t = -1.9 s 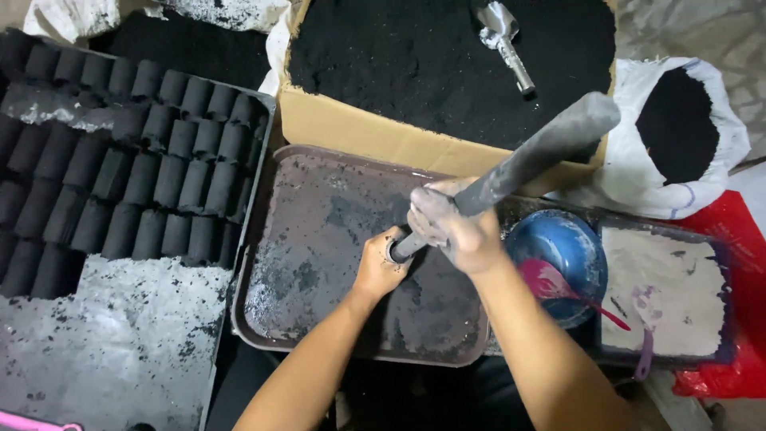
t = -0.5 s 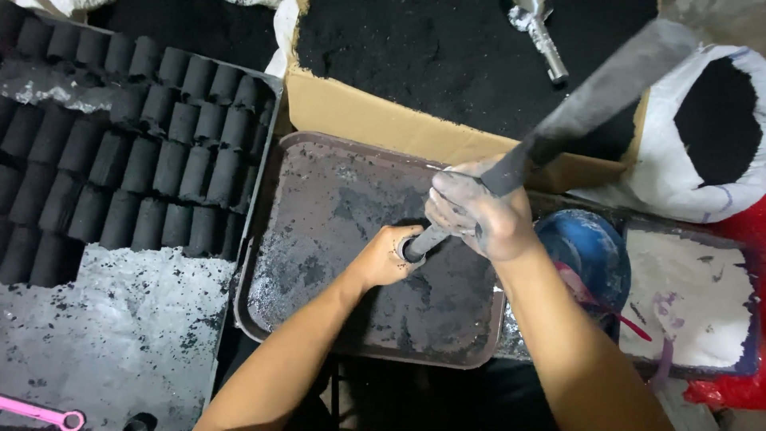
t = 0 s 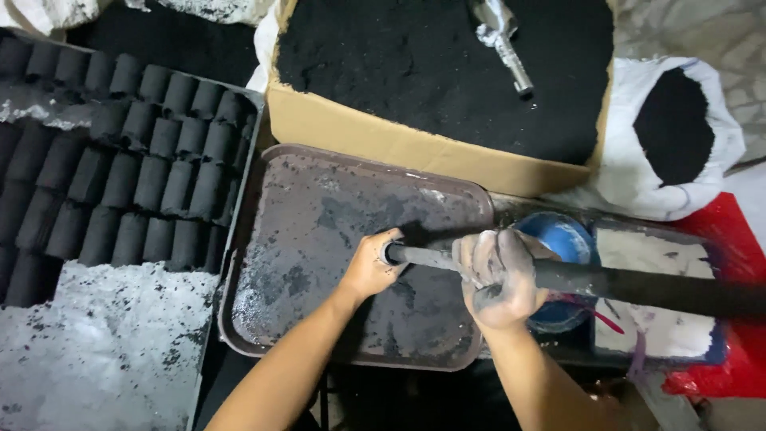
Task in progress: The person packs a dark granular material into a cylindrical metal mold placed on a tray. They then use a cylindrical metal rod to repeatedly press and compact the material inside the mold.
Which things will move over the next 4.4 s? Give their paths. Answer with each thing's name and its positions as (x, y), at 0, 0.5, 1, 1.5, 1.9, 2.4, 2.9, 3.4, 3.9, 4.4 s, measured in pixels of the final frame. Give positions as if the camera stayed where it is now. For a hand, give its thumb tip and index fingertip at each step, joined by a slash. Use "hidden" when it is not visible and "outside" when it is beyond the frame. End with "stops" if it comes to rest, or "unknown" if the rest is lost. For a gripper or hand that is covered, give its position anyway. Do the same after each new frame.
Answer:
long dark metal tamping rod: (569, 278) (559, 223) (549, 264) (570, 289) (579, 307) (554, 297) (536, 219) (431, 360) (423, 369) (510, 315)
right hand: (511, 247)/(488, 253) (492, 209)/(497, 252) (502, 221)/(487, 265) (508, 232)/(498, 272) (528, 243)/(506, 291) (519, 244)/(500, 290) (472, 192)/(467, 235) (402, 298)/(410, 326) (415, 337)/(418, 359) (460, 271)/(452, 292)

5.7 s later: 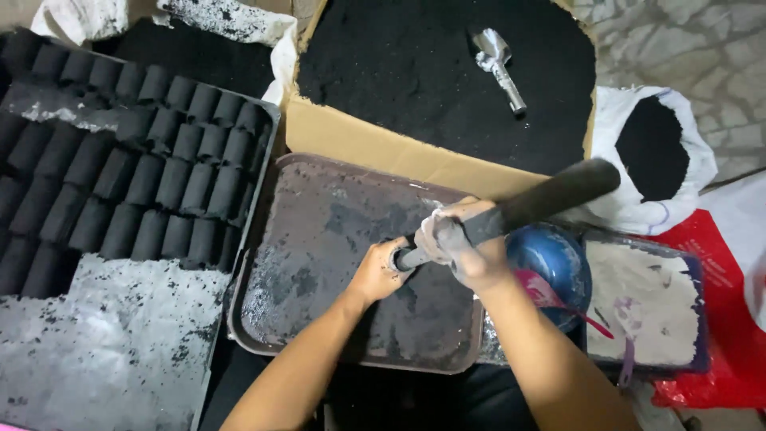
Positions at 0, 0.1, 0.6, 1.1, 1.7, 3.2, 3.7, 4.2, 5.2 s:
long dark metal tamping rod: (515, 213) (503, 196) (514, 184) (531, 283) (502, 161) (515, 349) (544, 230) (556, 311) (515, 268)
right hand: (424, 224)/(437, 251) (419, 208)/(439, 249) (435, 193)/(449, 231) (446, 230)/(451, 251) (426, 192)/(458, 230) (473, 293)/(462, 305) (454, 230)/(464, 228) (500, 282)/(476, 247) (440, 236)/(445, 238)

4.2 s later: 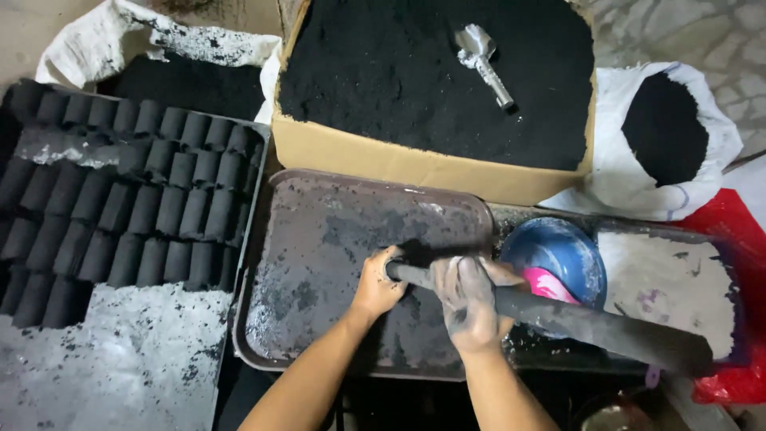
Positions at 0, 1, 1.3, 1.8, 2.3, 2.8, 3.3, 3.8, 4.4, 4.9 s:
long dark metal tamping rod: (545, 314) (498, 271) (520, 258) (512, 282) (560, 286) (533, 302) (523, 223) (480, 275) (491, 220) (484, 221)
right hand: (486, 286)/(458, 252) (418, 243)/(425, 244) (435, 242)/(439, 259) (424, 258)/(432, 255) (460, 261)/(463, 269) (446, 257)/(446, 260) (436, 223)/(441, 219) (399, 242)/(408, 242) (414, 218)/(419, 222) (415, 221)/(408, 231)

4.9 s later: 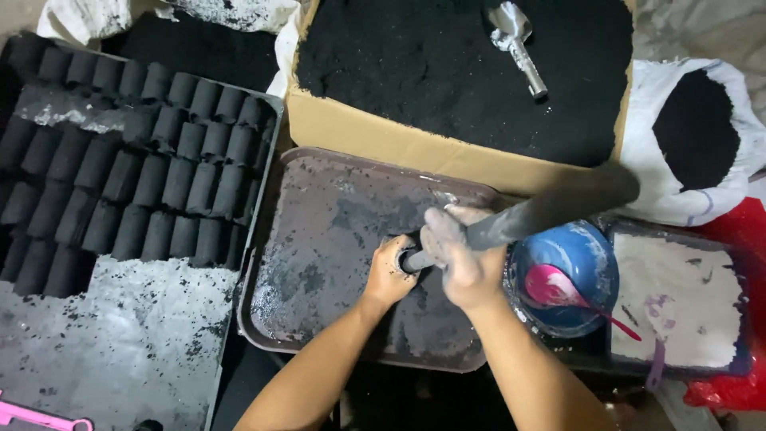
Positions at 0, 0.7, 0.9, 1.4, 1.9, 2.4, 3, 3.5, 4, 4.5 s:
long dark metal tamping rod: (515, 223) (511, 279) (528, 267) (521, 269) (501, 262) (521, 256) (514, 259) (513, 269) (545, 267) (530, 291)
right hand: (439, 217)/(431, 227) (448, 251)/(456, 255) (448, 244)/(454, 247) (443, 243)/(449, 235) (441, 239)/(438, 249) (453, 240)/(455, 233) (440, 242)/(449, 233) (444, 247)/(453, 242) (456, 241)/(465, 233) (455, 247)/(462, 249)

